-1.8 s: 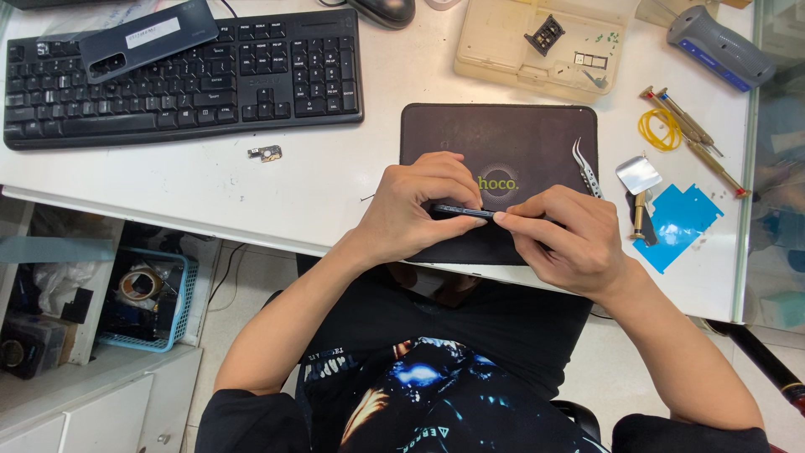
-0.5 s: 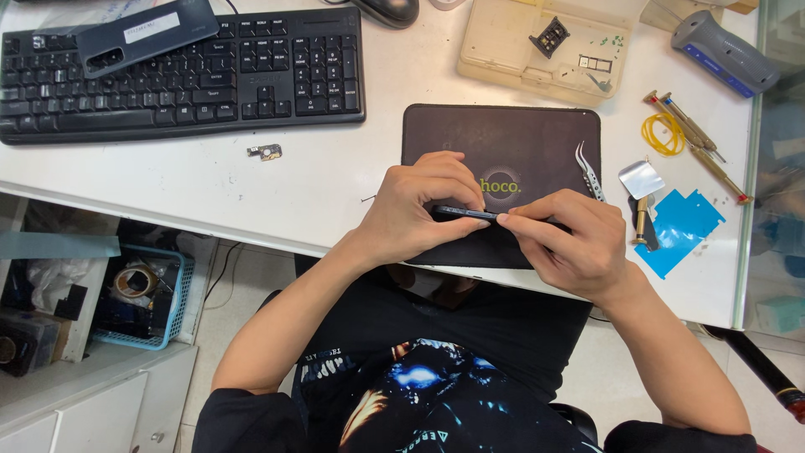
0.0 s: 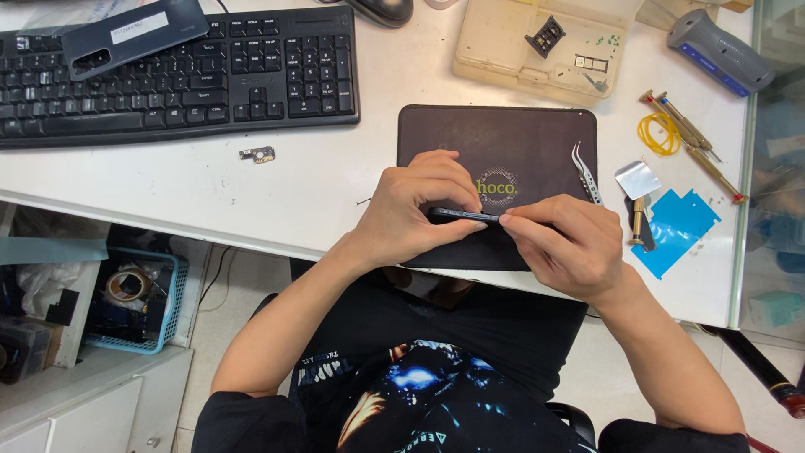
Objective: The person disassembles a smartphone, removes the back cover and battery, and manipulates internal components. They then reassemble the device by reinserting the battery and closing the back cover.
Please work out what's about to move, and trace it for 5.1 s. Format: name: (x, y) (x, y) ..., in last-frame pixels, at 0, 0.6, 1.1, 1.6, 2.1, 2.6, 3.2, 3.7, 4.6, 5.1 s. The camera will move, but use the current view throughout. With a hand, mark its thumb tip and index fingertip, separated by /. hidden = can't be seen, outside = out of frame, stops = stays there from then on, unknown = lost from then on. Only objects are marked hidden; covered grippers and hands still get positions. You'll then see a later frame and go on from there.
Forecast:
smartphone with back cover removed: (488, 219) (489, 222) (502, 248) (515, 223) (520, 218) (492, 204) (492, 200) (496, 231) stops
left hand: (477, 223)/(475, 218) (475, 227)/(472, 222) (471, 266)/(474, 243) (481, 247)/(483, 238) (470, 231)/(464, 218) (474, 248)/(461, 217) (466, 243)/(465, 203) (470, 275)/(467, 235) (472, 212)/(473, 180) (464, 213)/(467, 192)
right hand: (511, 222)/(507, 217) (511, 229)/(503, 224) (506, 273)/(499, 271) (518, 262)/(500, 251) (496, 253)/(545, 175) (581, 104)/(610, 66) (554, 61)/(578, 47) (549, 66)/(559, 36) (528, 184)/(526, 159) (531, 181)/(528, 160)

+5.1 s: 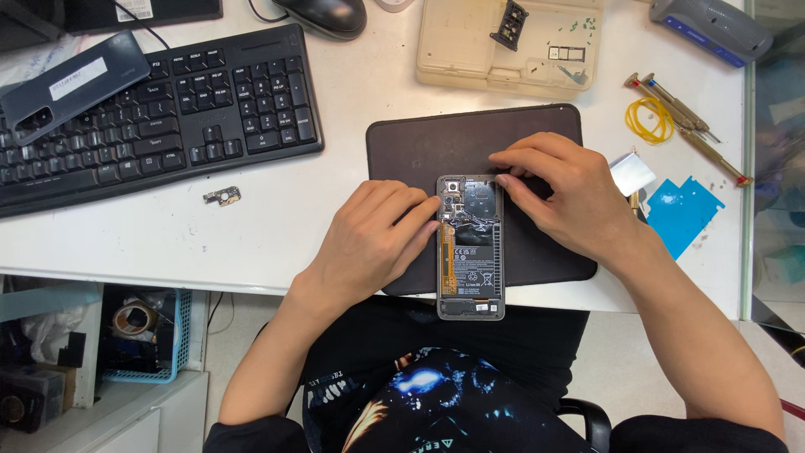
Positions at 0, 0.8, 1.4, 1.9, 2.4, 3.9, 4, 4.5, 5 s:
smartphone with back cover removed: (470, 247) (472, 251) (471, 247) (472, 242) (473, 240) (404, 278) (393, 270) (420, 229) (414, 221)
small dark camera lens cover: (509, 25) (512, 32) (519, 172) (527, 185) (523, 198) stops
left hand: (434, 226)/(434, 203) (434, 237)/(433, 222) (433, 235)/(434, 218) (439, 243)/(435, 231) (414, 271)/(401, 268) (350, 263)/(455, 266) (338, 279)/(367, 199) (459, 251)/(392, 183) (452, 247)/(406, 189)
right hand: (503, 181)/(497, 159) (512, 52)/(514, 10) (523, 203)/(511, 149) (532, 217)/(533, 162) (451, 297)/(494, 241) (476, 307)/(472, 272) (519, 283)/(520, 260) (557, 221)/(564, 203) (535, 223)/(553, 190)

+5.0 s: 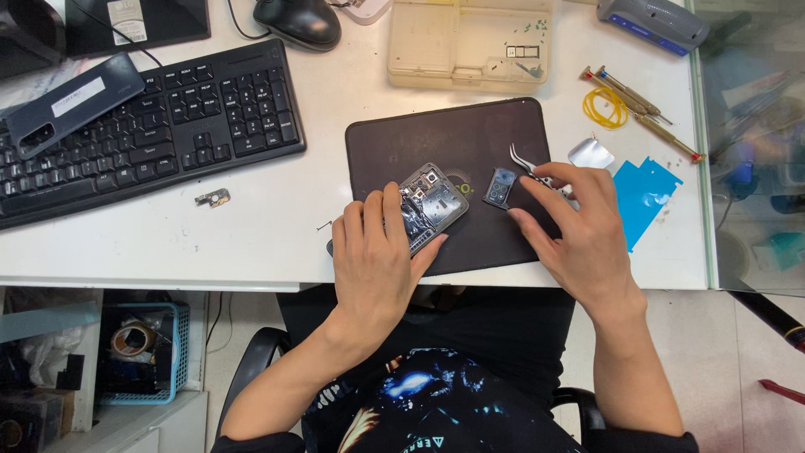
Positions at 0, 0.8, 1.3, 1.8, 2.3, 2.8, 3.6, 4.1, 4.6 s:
smartphone with back cover removed: (402, 218) (407, 222) (418, 223) (413, 245) (404, 234) (420, 244) (416, 219) (424, 220) (428, 218)
left hand: (440, 243)/(392, 188) (435, 249)/(396, 190) (443, 247)/(393, 190) (395, 295)/(378, 241) (381, 272)/(372, 238) (390, 290)/(388, 249) (374, 216)/(372, 199) (384, 214)/(377, 197) (395, 215)/(379, 197)
right hand: (516, 213)/(527, 180) (512, 225)/(507, 203) (501, 231)/(498, 208) (498, 233)/(493, 214) (498, 230)/(495, 213) (509, 223)/(510, 207) (500, 231)/(492, 214) (497, 244)/(485, 227) (503, 250)/(494, 229)

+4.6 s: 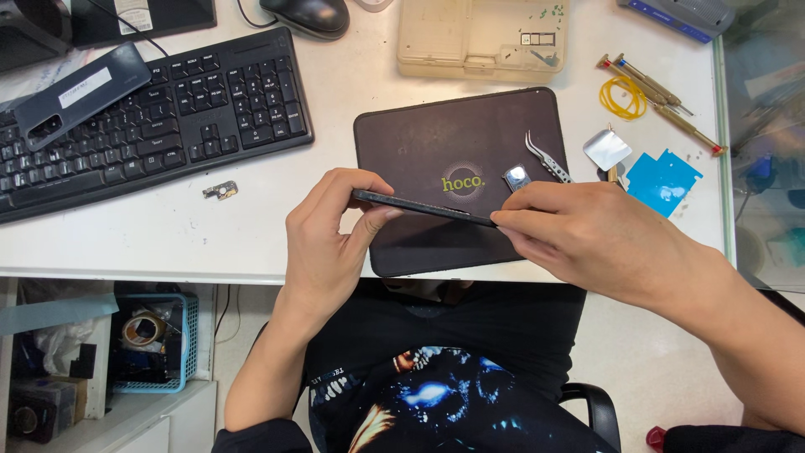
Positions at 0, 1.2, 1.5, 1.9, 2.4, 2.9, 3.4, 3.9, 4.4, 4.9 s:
smartphone with back cover removed: (434, 211) (442, 225) (450, 220) (454, 211) (450, 213) (450, 216) stops
thin silver metal pry card: (608, 150) (594, 152) (601, 151) (621, 184) (497, 226) stops
left hand: (399, 208)/(383, 189) (394, 236)/(393, 215) (437, 225)/(443, 198) (439, 218)/(437, 187) (445, 223)/(441, 186) (447, 228)/(442, 205) (450, 234)/(446, 214) stops
right hand: (511, 244)/(503, 222) (587, 181)/(584, 159) (591, 167)/(592, 132) (593, 183)/(601, 165) (490, 228)/(503, 224) (494, 230)/(510, 223) (500, 226)/(509, 222) (501, 235)/(501, 229) (503, 237)/(502, 226) (503, 230)/(507, 224)

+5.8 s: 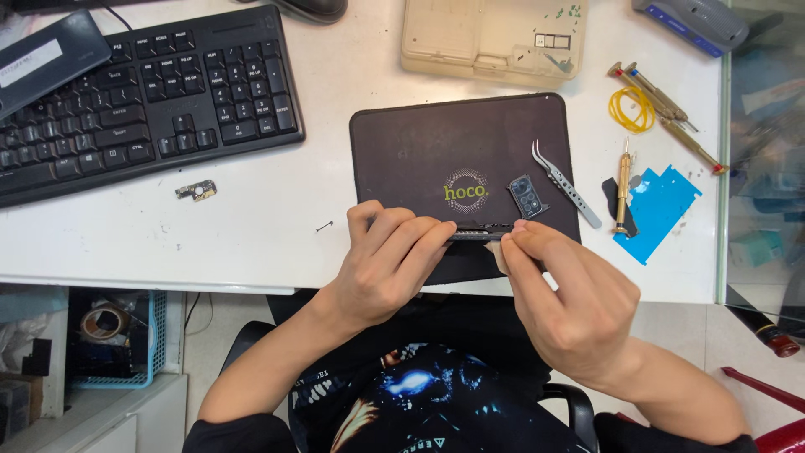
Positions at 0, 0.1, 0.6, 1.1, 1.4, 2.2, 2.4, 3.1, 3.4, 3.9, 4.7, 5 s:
smartphone with back cover removed: (458, 234) (458, 233) (456, 233) (457, 234) (457, 233) (458, 231) (457, 237) (472, 241) (483, 240) (451, 244) (442, 224) (434, 218)
thin silver metal pry card: (498, 255) (498, 256) (504, 250) (502, 262) (505, 256) (498, 256) (498, 256) (498, 268) (499, 269) (496, 270) (640, 196) (627, 171)
left hand: (446, 242)/(449, 225) (445, 242)/(448, 225) (447, 244)/(446, 225) (444, 243)/(447, 226) (443, 242)/(446, 225) (447, 243)/(448, 225) (445, 245)/(449, 225) (443, 237)/(416, 239) (426, 249)/(421, 244) (378, 261)/(376, 257) (387, 237)/(385, 219) (407, 210)/(402, 188)
right hand: (500, 242)/(509, 235) (503, 241)/(510, 234) (507, 250)/(519, 231) (518, 248)/(516, 242) (521, 248)/(517, 239) (505, 240)/(506, 233) (502, 250)/(505, 236) (503, 249)/(504, 240) (503, 252)/(504, 243) (499, 256)/(501, 247) (608, 192)/(647, 171) (619, 161)/(641, 126)

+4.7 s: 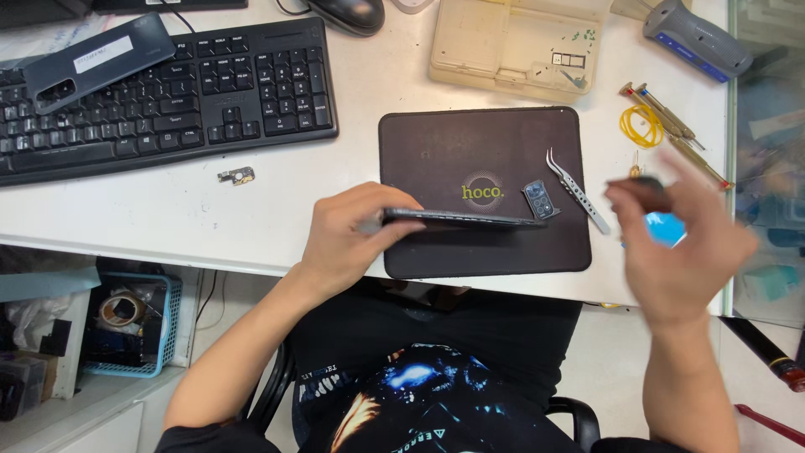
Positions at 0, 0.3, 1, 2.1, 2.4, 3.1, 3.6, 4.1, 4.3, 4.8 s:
smartphone with back cover removed: (463, 219) (458, 204) (495, 208) (506, 219) (521, 227) (530, 232) (529, 240) (531, 249) (535, 253) (527, 245)
thin silver metal pry card: (639, 194) (628, 179) (606, 179) stops
left hand: (413, 228)/(413, 211) (435, 197)/(433, 176) (495, 214)/(503, 174) (534, 246)/(504, 171) (535, 255)/(526, 180) (536, 266)/(536, 190) (532, 270)/(535, 176) (533, 278)/(531, 193) (539, 273)/(543, 192) (511, 244)/(545, 177)
right hand: (612, 194)/(645, 174) (623, 173)/(640, 141) (532, 207)/(533, 169) (573, 249)/(548, 202) (583, 277)/(536, 207) (574, 290)/(561, 239) (564, 270)/(577, 243) (576, 276)/(530, 218) (575, 276)/(539, 219) (590, 256)/(559, 221)

